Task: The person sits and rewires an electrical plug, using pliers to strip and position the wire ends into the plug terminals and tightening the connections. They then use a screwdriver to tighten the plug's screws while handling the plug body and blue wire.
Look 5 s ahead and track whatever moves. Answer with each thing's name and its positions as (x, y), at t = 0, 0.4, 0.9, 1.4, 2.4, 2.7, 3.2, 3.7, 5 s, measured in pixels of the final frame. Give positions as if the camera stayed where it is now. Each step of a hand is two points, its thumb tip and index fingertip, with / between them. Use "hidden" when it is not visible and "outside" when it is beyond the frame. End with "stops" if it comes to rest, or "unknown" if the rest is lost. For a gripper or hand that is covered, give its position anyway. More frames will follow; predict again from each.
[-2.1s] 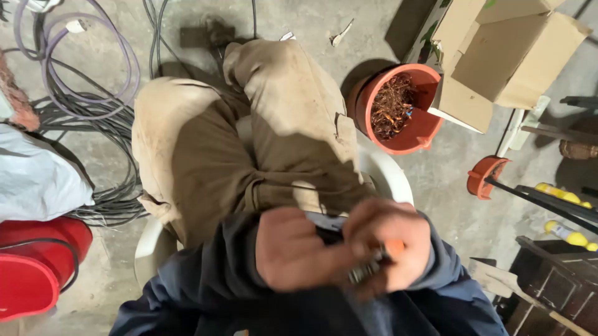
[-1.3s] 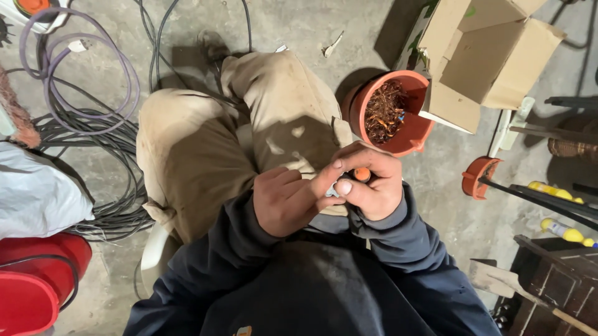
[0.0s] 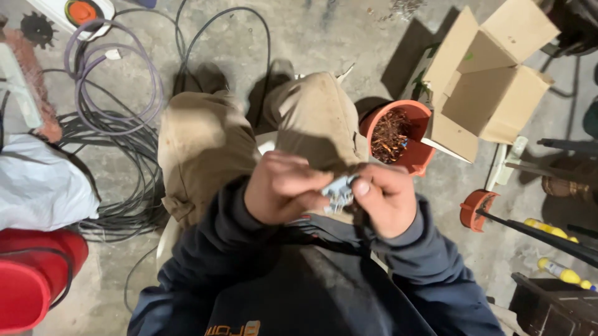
grey electrical plug body: (338, 191) (346, 91) (325, 101) (324, 119) (301, 76) (261, 67) (251, 62) (253, 24) outside
orange and black screwdriver: hidden hidden hidden hidden (336, 108) (339, 95) (343, 61) (325, 96) (300, 33)
black cable with blue and brown wire ends: (267, 37) (267, 37) (267, 37) (288, 52) (319, 74) (316, 56) outside outside outside
left hand: (327, 207)/(326, 182) (278, 64)/(287, 65) (282, 90)/(282, 87) (293, 79)/(295, 78) (295, 80)/(297, 76) (256, 66)/(259, 65) (228, 50)/(247, 55) outside/(266, 8) outside
right hand: (358, 184)/(356, 198) (365, 87)/(360, 104) (331, 97)/(330, 106) (329, 116)/(329, 123) (311, 118)/(309, 116) (312, 106)/(305, 102) (322, 61)/(330, 63) (301, 102)/(310, 93) (262, 40)/(277, 36)

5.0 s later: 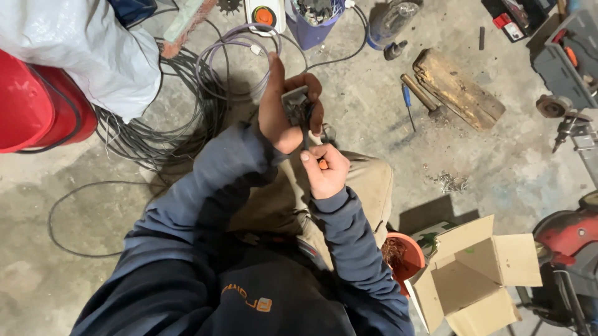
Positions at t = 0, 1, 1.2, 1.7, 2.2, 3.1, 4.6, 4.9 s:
grey electrical plug body: (297, 105) (318, 107) (321, 107) (327, 95) (366, 102) (396, 121) (394, 133) (390, 142)
orange and black screwdriver: (322, 164) (339, 158) (337, 156) (341, 147) (354, 147) (434, 169) hidden (521, 173)
black cable with blue and brown wire ends: (307, 138) (321, 134) (320, 134) (325, 123) (354, 113) (384, 133) (341, 172) (338, 176)
left hand: (270, 57)/(312, 100) (293, 54)/(354, 100) (294, 53)/(347, 98) (302, 60)/(339, 87) (366, 122)/(380, 54) (390, 143)/(416, 80) (388, 157)/(413, 96) (382, 163)/(412, 114)
right hand: (305, 152)/(312, 156) (317, 150)/(327, 155) (316, 148)/(326, 154) (322, 136)/(331, 145) (338, 137)/(341, 141) (412, 145)/(427, 130) (404, 159)/(408, 149) (419, 167)/(406, 153)

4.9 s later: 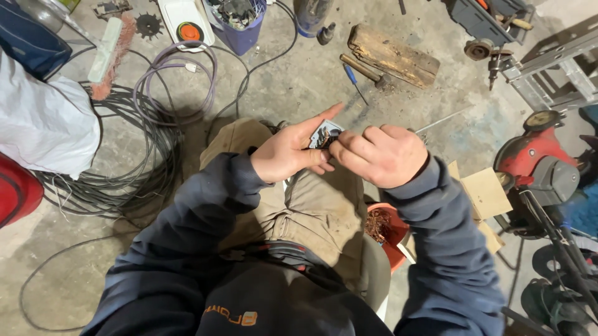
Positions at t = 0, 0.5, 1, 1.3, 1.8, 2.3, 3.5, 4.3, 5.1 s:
grey electrical plug body: (325, 135) (321, 120) (322, 128) (319, 126) (312, 139) (289, 146) (255, 203) (272, 221) hidden
orange and black screwdriver: (432, 124) (375, 146) (359, 148) (357, 144) (370, 185) (356, 206) (316, 232) stops
red-handled pliers: hidden hidden hidden hidden hidden hidden (289, 259) (372, 224) (389, 235)
black cable with blue and brown wire ends: (293, 182) (295, 180) (299, 174) (302, 177) (292, 187) hidden (298, 170) (296, 157) (303, 176)
left hand: (324, 156)/(336, 105) (327, 140)/(329, 89) (324, 152)/(332, 99) (323, 152)/(330, 101) (320, 165)/(321, 131) (301, 167)/(303, 147) (253, 222)/(257, 191) (299, 195)/(308, 182) (352, 226)/(355, 222)
right hand: (354, 148)/(337, 139) (348, 137)/(351, 129) (331, 140)/(337, 136) (335, 136)/(344, 120) (338, 176)/(359, 155) (343, 199)/(344, 195) (295, 272)/(288, 241) (354, 250)/(351, 218) (403, 238)/(404, 216)

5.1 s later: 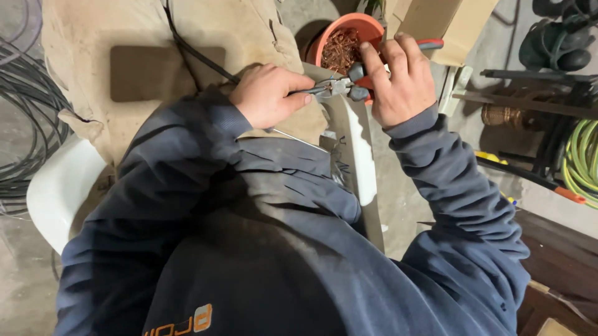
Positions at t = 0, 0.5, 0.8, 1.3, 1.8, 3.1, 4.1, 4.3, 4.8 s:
red-handled pliers: (360, 84) (352, 87) (351, 84) (347, 81) (346, 81) (344, 73) (461, 63) (435, 70) (342, 76)
left hand: (308, 99)/(311, 90) (307, 98)/(310, 85) (305, 96)/(308, 85) (306, 95)/(309, 89) (305, 94)/(308, 92) (296, 97)/(302, 84) (297, 106)/(306, 90) (299, 95)/(305, 87) (294, 87)/(291, 86)
right hand: (381, 77)/(370, 46) (370, 81)/(352, 51) (365, 80)/(354, 55) (370, 74)/(356, 42) (360, 81)/(354, 57) (370, 60)/(360, 20) (432, 82)/(441, 53) (409, 95)/(419, 53) (359, 84)/(354, 40)

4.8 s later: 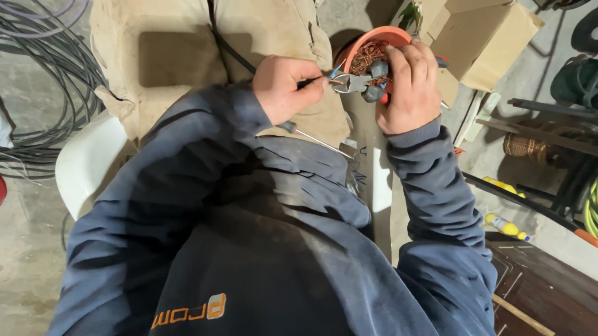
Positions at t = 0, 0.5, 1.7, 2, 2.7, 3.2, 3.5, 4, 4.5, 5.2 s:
red-handled pliers: (374, 81) (386, 88) (371, 76) (366, 78) (367, 86) (359, 62) (433, 29) (385, 85) (377, 79) (360, 56)
left hand: (325, 86)/(321, 85) (323, 93)/(318, 91) (321, 97)/(330, 94) (320, 100)/(328, 100) (318, 104)/(326, 102) (317, 85)/(319, 87) (314, 86)/(323, 81) (324, 89)/(326, 86) (313, 82)/(321, 79) (315, 84)/(325, 82)
right hand: (389, 91)/(392, 45) (394, 97)/(403, 55) (398, 77)/(384, 32) (399, 73)/(383, 31) (394, 84)/(385, 54) (382, 61)/(376, 45) (408, 57)/(406, 44) (378, 97)/(384, 69) (384, 74)/(391, 51) (379, 49)/(376, 15)

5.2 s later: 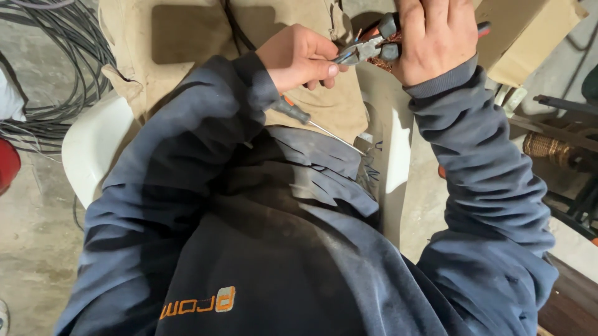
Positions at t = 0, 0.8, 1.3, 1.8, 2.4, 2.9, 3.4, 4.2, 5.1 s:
red-handled pliers: (386, 41) (377, 47) (375, 49) (371, 47) (372, 44) (344, 19) outside (310, 95) (298, 99)
black cable with blue and brown wire ends: (243, 37) (241, 40) (243, 37) (245, 36) (250, 29) (300, 16) outside (285, 11) (285, 1)
left hand: (334, 70)/(344, 68) (334, 73)/(333, 79) (335, 76)/(330, 86) (333, 77)/(333, 84) (341, 65)/(332, 77) (333, 27)/(329, 9) outside (288, 24)/(301, 8) (296, 1)/(285, 1)
right hand: (408, 33)/outside (407, 36)/(399, 9) (390, 46)/(388, 29) (403, 42)/(388, 13) (380, 52)/(386, 30) (346, 36)/(357, 14) (336, 9)/outside (315, 119)/(331, 72) (291, 38)/(288, 24)

